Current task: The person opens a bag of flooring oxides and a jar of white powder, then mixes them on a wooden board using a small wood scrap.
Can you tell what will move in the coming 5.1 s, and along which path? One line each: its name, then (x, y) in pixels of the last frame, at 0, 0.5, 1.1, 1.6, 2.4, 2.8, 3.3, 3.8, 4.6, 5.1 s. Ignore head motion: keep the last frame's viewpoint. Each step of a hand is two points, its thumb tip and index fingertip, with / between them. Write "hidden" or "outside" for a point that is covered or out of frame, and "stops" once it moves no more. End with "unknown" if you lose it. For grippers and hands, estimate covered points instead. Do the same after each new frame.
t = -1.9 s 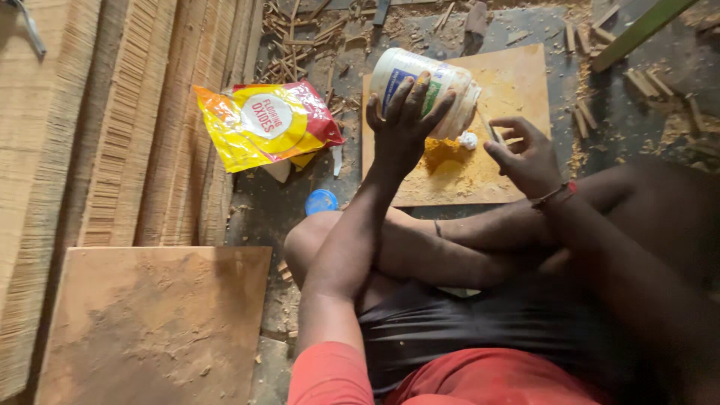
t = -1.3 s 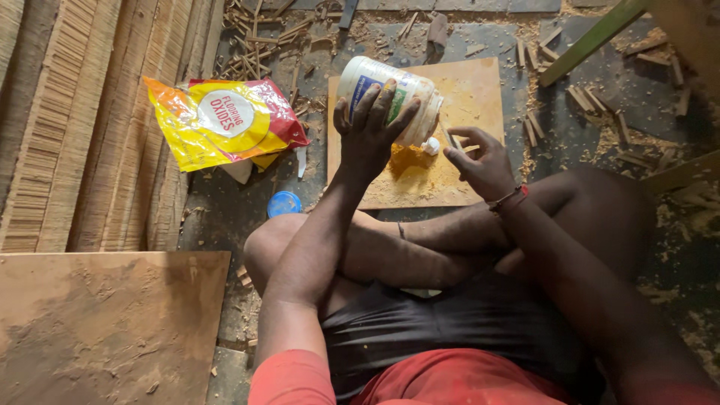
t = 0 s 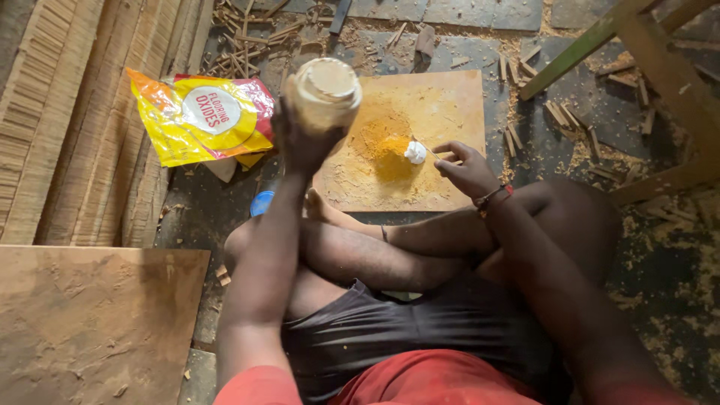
white plastic jar: (323, 99) (206, 177) (191, 199) (186, 217) stops
small flat wood scrap: (441, 159) (438, 157) (420, 154) (442, 142) (432, 154) (397, 149) (406, 151) (444, 146) (422, 145) (417, 142)
left hand: (348, 125)/(287, 84) (234, 183)/(159, 169) (219, 201)/(171, 202) (185, 229)/(134, 240) (340, 181)/(337, 147) (350, 176)/(347, 149) (350, 174)/(345, 147) (349, 173)/(346, 147) (350, 178)/(346, 152) (351, 179)/(346, 153)
right hand: (437, 162)/(434, 153) (432, 163)/(428, 154) (430, 164)/(427, 156) (454, 153)/(446, 139) (455, 168)/(443, 160) (423, 156)/(404, 154) (431, 159)/(411, 159) (458, 137)/(456, 143) (437, 146)/(434, 144) (436, 146)/(423, 140)

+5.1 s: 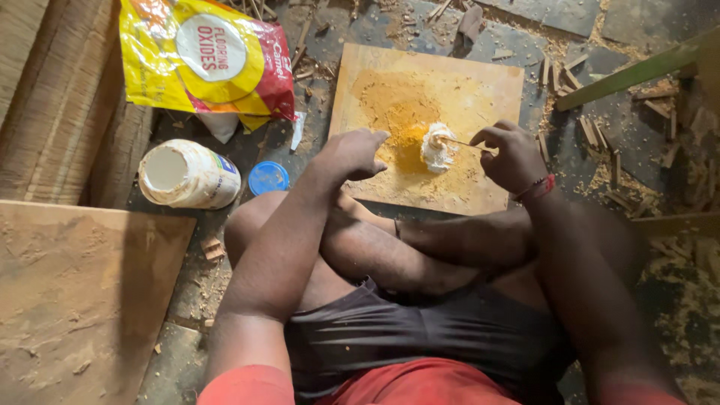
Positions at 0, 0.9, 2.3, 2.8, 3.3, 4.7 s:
small flat wood scrap: (464, 144) (493, 113) (464, 136) (459, 138) (458, 132) (476, 129)
left hand: (383, 168)/(382, 138) (389, 171)/(390, 141) stops
right hand: (483, 153)/(472, 144) (510, 104)/(524, 94) (476, 133)/(480, 132) (470, 139)/(465, 136) (467, 133)/(466, 128) (472, 131)/(475, 131)

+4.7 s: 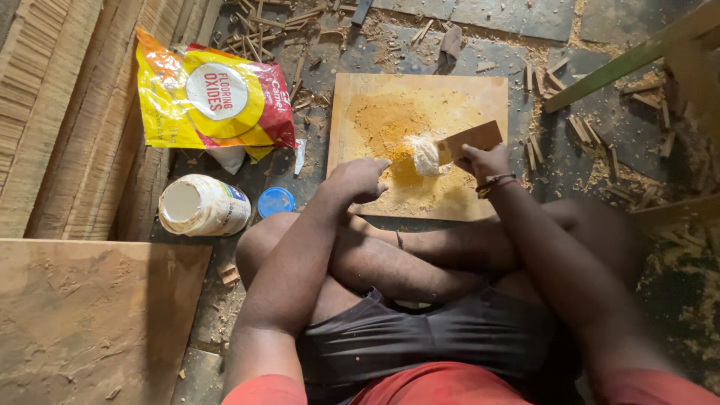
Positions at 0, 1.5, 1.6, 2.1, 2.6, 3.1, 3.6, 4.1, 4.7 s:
small flat wood scrap: (468, 143) (424, 148) (425, 149) (465, 132) (445, 147) (428, 167) (436, 150) (462, 139) (468, 140)
left hand: (385, 189)/(387, 164) (380, 191)/(383, 166) (379, 191)/(383, 159) (381, 191)/(385, 158) (380, 192)/(382, 162) (380, 191)/(380, 163) (380, 193)/(384, 162) (387, 197)/(397, 150) (383, 194)/(392, 146)
right hand: (465, 145)/(468, 144) (431, 141)/(418, 141) (432, 145)/(419, 144) (475, 139)/(473, 136) (451, 152)/(448, 144) (433, 161)/(426, 165) (446, 150)/(440, 147) (458, 145)/(460, 140) (465, 146)/(467, 140)

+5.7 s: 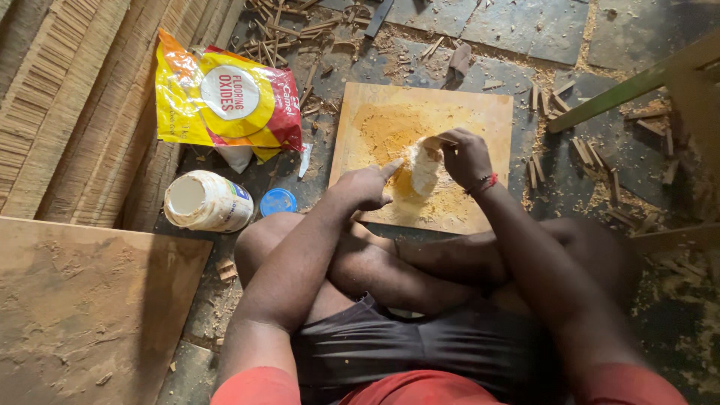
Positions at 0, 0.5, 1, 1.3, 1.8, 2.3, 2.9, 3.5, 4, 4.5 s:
small flat wood scrap: (434, 145) (437, 164) (463, 157) (430, 172) (444, 169) (440, 142) (470, 139) (439, 164) (434, 180) (438, 157)
right hand: (444, 140)/(437, 138) (448, 163)/(440, 161) (456, 162)/(459, 161) (442, 175)/(438, 169) (451, 165)/(445, 162) (444, 143)/(437, 140) (476, 147)/(480, 146) (450, 161)/(444, 156) (439, 184)/(439, 177) (444, 161)/(445, 156)

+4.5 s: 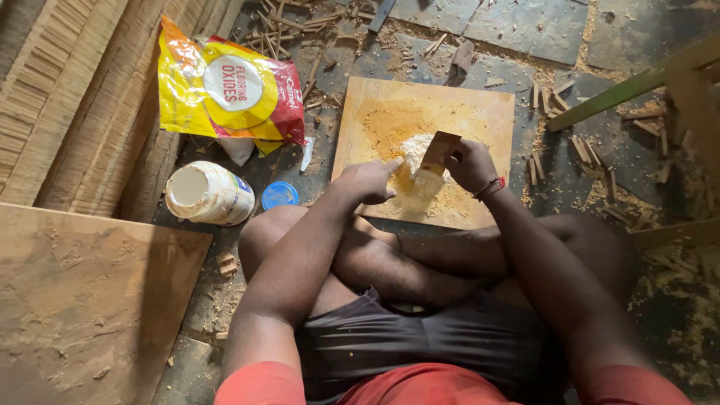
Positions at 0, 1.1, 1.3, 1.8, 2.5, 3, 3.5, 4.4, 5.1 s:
small flat wood scrap: (439, 154) (490, 166) (486, 165) (439, 156) (439, 164) (486, 146) (461, 147) (439, 157) (439, 150)
right hand: (445, 158)/(446, 154) (482, 172)/(493, 170) (476, 171)/(485, 170) (451, 157)/(448, 155) (448, 159)/(438, 155) (484, 151)/(487, 151) (465, 154)/(461, 150) (447, 156)/(444, 154) (450, 149)/(445, 148)

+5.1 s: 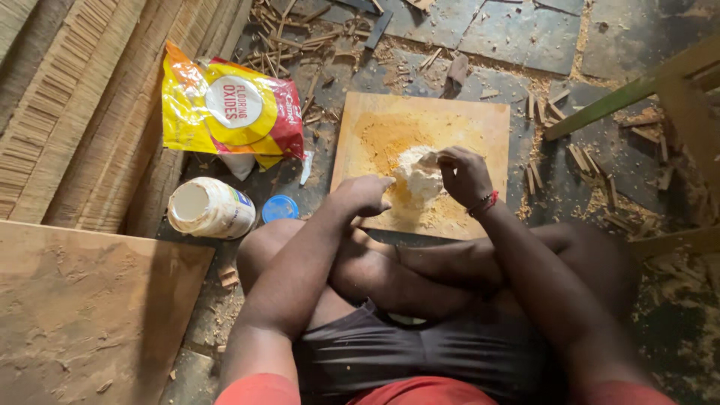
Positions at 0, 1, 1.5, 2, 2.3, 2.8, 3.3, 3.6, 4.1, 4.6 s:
small flat wood scrap: (432, 161) (481, 161) (430, 167) (436, 168) (433, 168) (435, 160) (433, 152) (431, 155) (449, 151) (460, 157)
right hand: (442, 159)/(438, 158) (473, 167)/(478, 165) (440, 166)/(436, 163) (445, 170)/(442, 171) (446, 165)/(441, 164) (446, 161)/(441, 160) (445, 154)/(441, 155) (439, 155)/(435, 154) (455, 158)/(454, 156) (453, 165)/(453, 163)

